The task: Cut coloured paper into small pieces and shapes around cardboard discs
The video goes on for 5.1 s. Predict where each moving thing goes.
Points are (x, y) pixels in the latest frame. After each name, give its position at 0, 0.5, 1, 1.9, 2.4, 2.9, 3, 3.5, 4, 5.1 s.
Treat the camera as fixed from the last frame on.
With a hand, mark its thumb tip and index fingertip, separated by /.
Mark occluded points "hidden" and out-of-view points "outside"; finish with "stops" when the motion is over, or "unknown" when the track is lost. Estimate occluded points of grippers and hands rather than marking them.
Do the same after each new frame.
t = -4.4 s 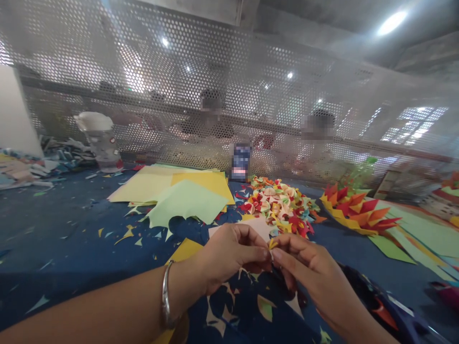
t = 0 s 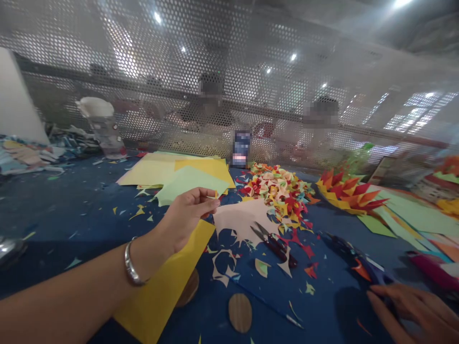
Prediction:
small yellow paper strip: (216, 196) (229, 211) (230, 209) (237, 226) (236, 242) (237, 248) (237, 249) (235, 252) (235, 254) (238, 250)
thin blue paintbrush: (267, 303) hidden hidden (259, 231) (262, 238) (263, 241) (263, 241) (262, 243) (263, 245) (264, 254)
left hand: (221, 200)/(216, 197) (235, 218)/(230, 215) (232, 216)/(230, 216) (244, 232)/(239, 229) (241, 214)/(242, 239) (246, 227)/(238, 246) (246, 231)/(239, 246) (247, 232)/(237, 248) (248, 245)/(240, 250) (245, 243)/(246, 243)

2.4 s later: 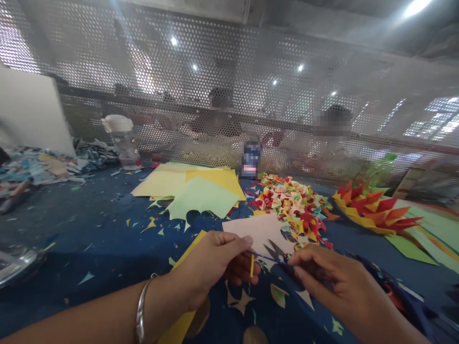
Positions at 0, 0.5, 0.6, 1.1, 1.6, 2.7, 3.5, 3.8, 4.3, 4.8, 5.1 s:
small yellow paper strip: (252, 266) (253, 274) (253, 275) (252, 278) (252, 281) (254, 275) (251, 274) (252, 272) hidden hidden hidden
thin blue paintbrush: (280, 262) (281, 265) (281, 266) (281, 268) (281, 270) (283, 281) (280, 284) (281, 278) stops
left hand: (256, 234)/(258, 262) (263, 250)/(254, 271) (263, 254)/(255, 271) (264, 255)/(253, 273) (266, 272)/(256, 276) (262, 268)/(263, 268) (264, 265)/(259, 265) (263, 270)/(258, 264) (259, 277)/(256, 261) stops
right hand: (296, 268)/(292, 273) (299, 272)/(293, 277) (299, 274)/(293, 279) (298, 275)/(292, 282) (299, 276)/(294, 283) (294, 283)/(300, 297) (288, 282)/(294, 293) (290, 281)/(295, 294) (288, 279)/(296, 296) (291, 280)/(297, 294) (292, 280)/(300, 294)

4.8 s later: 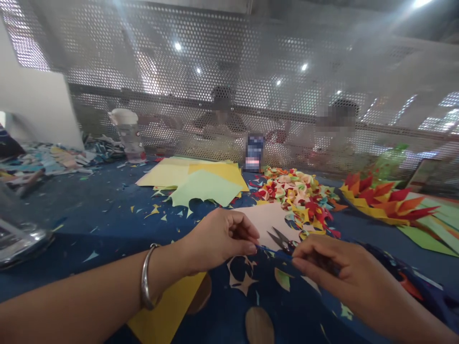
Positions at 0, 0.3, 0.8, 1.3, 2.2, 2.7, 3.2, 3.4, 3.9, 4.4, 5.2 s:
small yellow paper strip: hidden hidden hidden hidden (246, 221) (250, 222) (260, 237) (262, 240) (262, 239) (263, 241) (260, 243)
thin blue paintbrush: (285, 254) (286, 257) (286, 255) (290, 244) (293, 244) (310, 231) (348, 238) (347, 242) (347, 241) (345, 244) (358, 269)
left hand: (260, 254)/(257, 242) (261, 255)/(258, 242) (265, 249)/(259, 243) (251, 223)/(245, 215) (251, 222)/(239, 210) (256, 229)/(247, 218) (270, 244)/(258, 236) (270, 245)/(259, 239) (271, 246)/(261, 237) (273, 248)/(262, 239) (276, 254)/(267, 247)
right hand: (294, 259)/(301, 274) (295, 259)/(303, 274) (295, 258)/(301, 271) (300, 250)/(307, 267) (302, 251)/(306, 266) (312, 236)/(310, 246) (317, 243)/(310, 240) (311, 245)/(306, 243) (311, 246)/(305, 244) (310, 247)/(303, 246) (308, 265)/(300, 261)

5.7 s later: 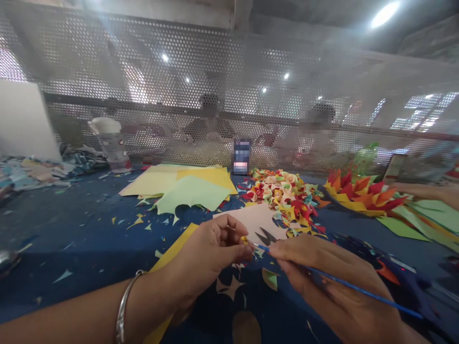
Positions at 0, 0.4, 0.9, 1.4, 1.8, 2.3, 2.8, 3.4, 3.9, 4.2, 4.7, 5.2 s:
thin blue paintbrush: (326, 275) (319, 301) (335, 286) (278, 247) (296, 312) stops
green and yellow paper petal: (270, 279) (270, 279) (270, 279) (270, 279) (270, 279) (268, 272) (260, 261) (262, 257) (263, 257) (264, 257) (269, 267) (268, 268)
left hand: (256, 250)/(246, 235) (252, 251)/(242, 237) (246, 246)/(240, 231) (233, 246)/(240, 239) (246, 258)/(250, 262) (253, 262)/(257, 265) (268, 271)/(261, 259) (274, 275)/(265, 248) (273, 270)/(264, 255) (272, 275)/(266, 261) (274, 281)/(270, 265) (276, 285)/(267, 265)
right hand: (290, 265)/(274, 258) (289, 274)/(269, 267) (290, 270)/(278, 266) (275, 268)/(301, 289) (281, 265)/(300, 280) (276, 264)/(280, 277) (272, 265)/(271, 271) (274, 264)/(271, 265) (273, 263)/(271, 271) (273, 258)/(273, 273) (271, 258)/(276, 277) (271, 266)/(272, 281)

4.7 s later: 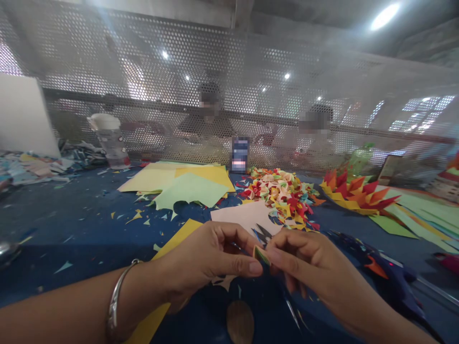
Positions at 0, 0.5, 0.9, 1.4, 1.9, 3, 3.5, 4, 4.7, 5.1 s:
green and yellow paper petal: (261, 256) (260, 258) (262, 260) (264, 259) (261, 258) (266, 272) (263, 268) (259, 277) (259, 268) (262, 264)
left hand: (266, 270)/(263, 256) (268, 274)/(261, 257) (266, 279)/(257, 260) (263, 268)/(264, 259) (262, 263)/(265, 262) (263, 274)/(260, 276) (266, 256)/(252, 247) (262, 262)/(253, 257) (244, 233)/(243, 231) (248, 258)/(259, 263)
right hand: (265, 250)/(269, 268) (264, 258)/(265, 272) (266, 259)/(265, 271) (269, 257)/(267, 272) (270, 259)/(265, 271) (268, 267)/(265, 272) (267, 263)/(263, 264) (267, 273)/(251, 261) (266, 265)/(260, 267) (270, 263)/(263, 259)

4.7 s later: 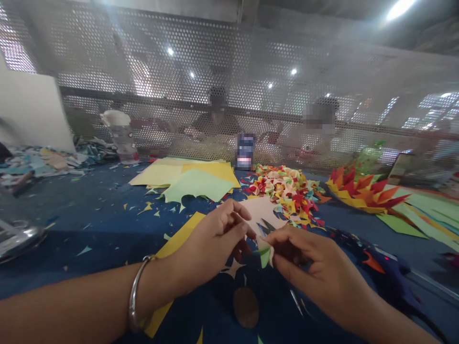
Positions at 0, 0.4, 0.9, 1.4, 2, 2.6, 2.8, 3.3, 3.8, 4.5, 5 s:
green and yellow paper petal: (265, 254) (268, 249) (268, 248) (268, 248) (266, 247) (267, 250) (267, 251) (265, 249) (264, 243) stops
left hand: (250, 224)/(250, 222) (255, 246)/(265, 251) (256, 253)/(270, 254) (259, 257)/(267, 248) (267, 255)/(263, 233) (264, 260)/(263, 224) (261, 260)/(263, 224) (255, 252)/(260, 222) (247, 245)/(260, 241) (251, 245)/(265, 240) (247, 241)/(256, 238)
right hand: (272, 254)/(266, 256) (276, 252)/(268, 249) (275, 250)/(266, 248) (275, 254)/(269, 252) (272, 254)/(263, 245) (274, 255)/(264, 249) (273, 254)/(263, 248) (272, 252)/(261, 247) (273, 247)/(263, 240) (274, 245)/(264, 242) (268, 244)/(262, 243)

